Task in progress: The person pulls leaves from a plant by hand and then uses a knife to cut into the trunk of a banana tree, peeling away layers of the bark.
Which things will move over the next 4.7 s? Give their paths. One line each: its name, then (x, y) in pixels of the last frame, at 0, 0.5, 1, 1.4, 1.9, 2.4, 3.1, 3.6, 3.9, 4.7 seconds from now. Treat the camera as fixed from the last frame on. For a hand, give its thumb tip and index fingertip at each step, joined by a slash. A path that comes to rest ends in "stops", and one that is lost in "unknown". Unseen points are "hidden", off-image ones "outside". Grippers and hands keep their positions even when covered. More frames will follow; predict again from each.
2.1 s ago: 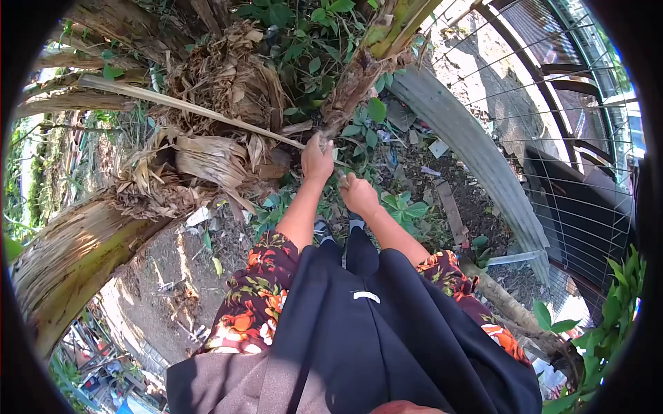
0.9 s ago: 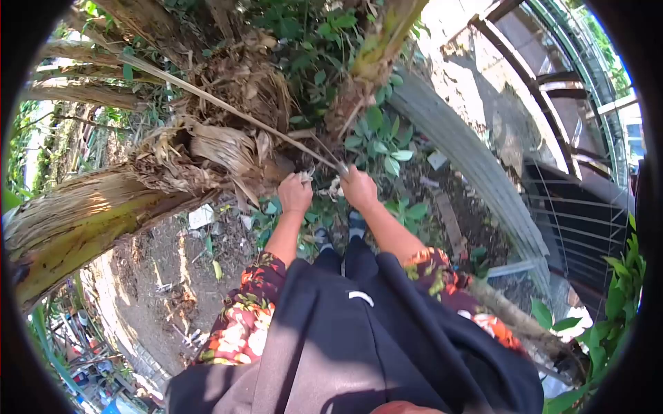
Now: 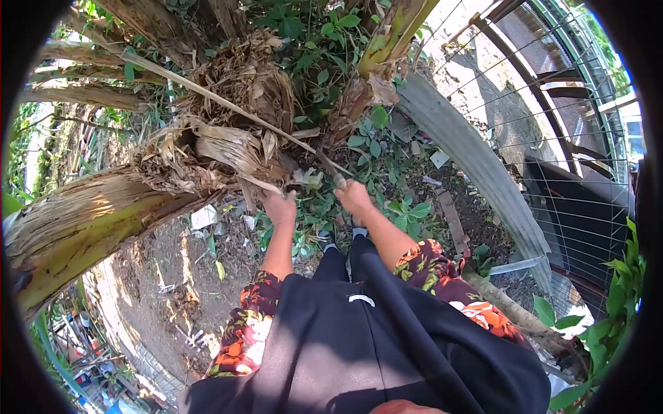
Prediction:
knife with wooden handle: (335, 174) (363, 180) (340, 149) (312, 140) outside outside outside outside (296, 5) hidden
strip of banana bark: (306, 180) (325, 201) (325, 201) (325, 201) hidden hidden hidden hidden hidden hidden
left hand: (291, 190)/(265, 185) (330, 176)/(324, 181) (291, 138)/(291, 139) (264, 132)/(268, 132) outside/(256, 9) outside outside outside outside outside
right hand: (336, 192)/(344, 190) (356, 193)/(363, 198) (334, 170)/(342, 174) (306, 161)/(316, 168) (298, 13)/(305, 22) outside outside outside (290, 12)/(301, 13) outside

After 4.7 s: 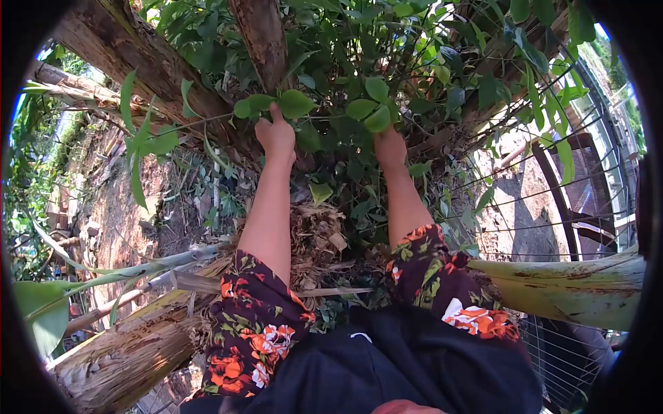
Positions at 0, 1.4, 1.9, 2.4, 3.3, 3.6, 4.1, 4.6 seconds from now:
knife with wooden handle: hidden (424, 89) (375, 145) (375, 161) (406, 80) (390, 83) (370, 87) (375, 93)
bunch of leafy green stems: (259, 112) (244, 120) (266, 120) (254, 108) (263, 74) (241, 105) (235, 114) (236, 99)
left hand: (273, 105)/(284, 111) (293, 99)/(304, 108) (313, 101)/(308, 95) (314, 105)/(312, 99) (308, 88)/(311, 92) (288, 101)/(294, 102) (287, 111)/(296, 114) (293, 104)/(296, 105)
right hand: (376, 132)/(383, 118) (409, 107)/(418, 111) (375, 156)/(384, 147) (375, 155)/(381, 144) (380, 116)/(391, 108) (369, 133)/(377, 119) (368, 121)/(380, 116) (365, 118)/(379, 112)

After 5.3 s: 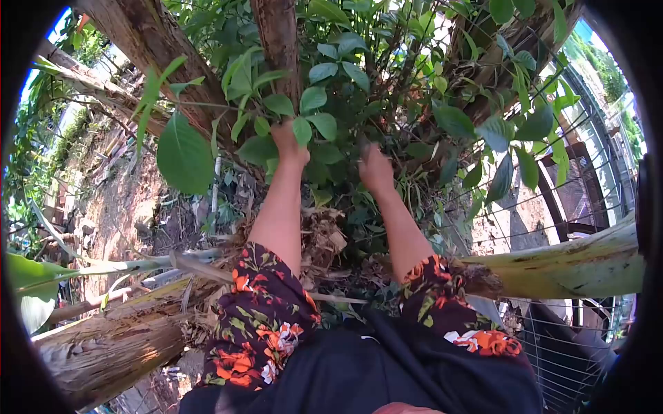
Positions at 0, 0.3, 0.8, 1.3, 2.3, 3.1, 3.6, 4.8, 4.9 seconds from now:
knife with wooden handle: (364, 143) (366, 176) (394, 185) (371, 263) (402, 283) (383, 98) (379, 114) (381, 124) (407, 90)
bunch of leafy green stems: (243, 109) (246, 123) (220, 97) (295, 288) (333, 329) hidden hidden hidden hidden
bunch of broad-leaved green stems: hidden hidden hidden hidden hidden (238, 102) (227, 120) (285, 93) (279, 94)
left hand: (293, 112)/(296, 119) (275, 131)/(277, 136) (259, 111)/(273, 138) (324, 315)/(325, 307) (326, 346)/(315, 330) (310, 154)/(312, 163) (326, 128)/(324, 134) (310, 95)/(318, 114) (310, 92)/(318, 113)
right hand: (359, 161)/(368, 155) (359, 191)/(370, 192) (383, 201)/(388, 207) (354, 285)/(361, 281) (383, 300)/(382, 304) (374, 107)/(383, 116) (377, 119)/(384, 120) (372, 145)/(385, 144) (380, 121)/(392, 122)

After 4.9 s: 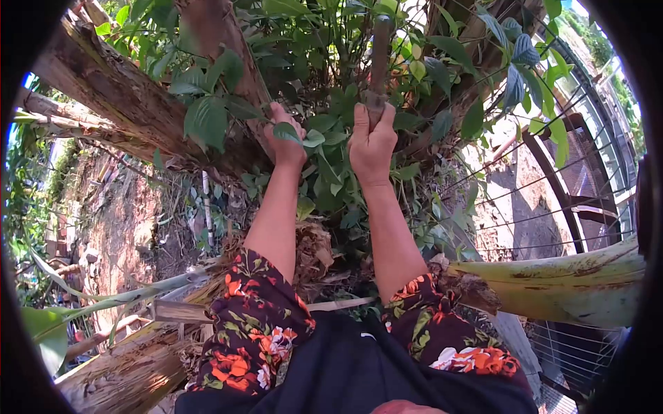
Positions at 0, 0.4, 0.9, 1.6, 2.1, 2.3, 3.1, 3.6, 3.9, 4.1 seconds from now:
knife with wooden handle: (378, 81) (361, 91) (352, 201) (408, 128) (387, 114) (377, 123) (383, 98) (387, 80) (386, 67) (381, 78)
bunch of broad-leaved green stems: (238, 109) (231, 109) (236, 48) (219, 79) (280, 56) (324, 28) (241, 90) (249, 82) (264, 60) (267, 65)
left hand: (271, 101)/(282, 121) (274, 121)/(286, 136) (254, 79)/(268, 105) (247, 91)/(260, 120) (332, 77)/(318, 66) (378, 57)/(346, 38) (281, 77)/(288, 76) (297, 57)/(304, 58) (294, 73)/(289, 67) (297, 79)/(295, 71)
right hand: (351, 121)/(365, 119) (348, 128)/(364, 129) (347, 210)/(357, 209) (394, 130)/(395, 134) (382, 125)/(392, 118) (377, 133)/(385, 124) (357, 154)/(362, 150) (369, 113)/(384, 105) (370, 93)/(383, 96) (368, 116)/(379, 115)

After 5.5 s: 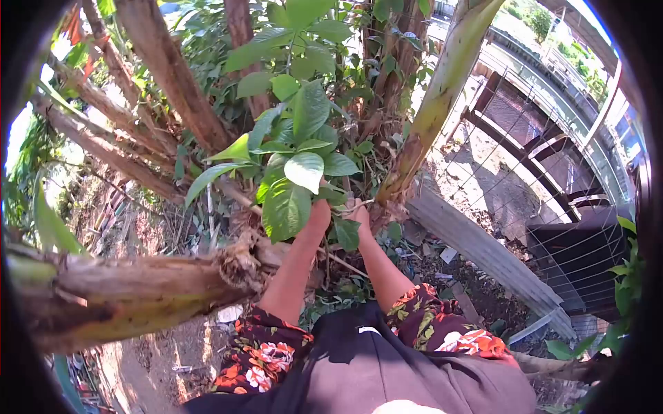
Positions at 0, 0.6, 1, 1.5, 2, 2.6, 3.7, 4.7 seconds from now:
knife with wooden handle: (349, 199) (369, 267) (395, 270) (389, 278) (354, 272) (351, 233) hidden hidden
bunch of broad-leaved green stems: (293, 150) (266, 210) (304, 266) (335, 308) stops
left hand: (319, 183)/(320, 187) (294, 287)/(288, 280) (335, 329)/(333, 320) (317, 333)/(317, 323) (321, 296)/(318, 289) (322, 226)/(325, 227) (361, 149)/(362, 136) (303, 141)/(303, 139)
right hand: (340, 205)/(350, 209) (361, 279)/(370, 280) (387, 283)/(395, 281) (379, 287)/(386, 289) (344, 282)/(350, 287) (350, 228)/(346, 234) (329, 161)/(336, 157) (333, 211)/(336, 208)

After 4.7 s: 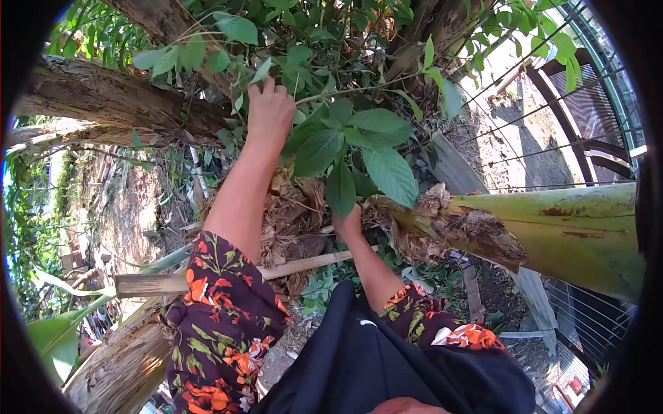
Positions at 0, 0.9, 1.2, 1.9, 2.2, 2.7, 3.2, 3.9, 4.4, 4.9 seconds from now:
knife with wooden handle: hidden (351, 131) (341, 88) (322, 60) (351, 14) outside (324, 48) (322, 80) (322, 97) hidden
leafy branch with thick stalk: (300, 98) (279, 64) (244, 63) (235, 86) (239, 92) (250, 83) (264, 92) (276, 92) stops
left hand: (278, 108)/(280, 102) (263, 87)/(256, 87) (242, 63)/(241, 81) (215, 58)/(227, 69) (220, 60)/(232, 68) (230, 57)/(242, 64) (252, 72)/(260, 76) (257, 77)/(254, 77) (250, 75)/(249, 76) (255, 87)/(255, 86)
right hand: (333, 203)/(338, 197) (343, 145)/(348, 146) (333, 109)/(341, 113) (316, 76)/(332, 79) (313, 57)/(324, 57) (314, 27)/(319, 28) (325, 70)/(334, 58) (331, 92)/(337, 82) (327, 107)/(333, 103) (325, 98)/(327, 90)

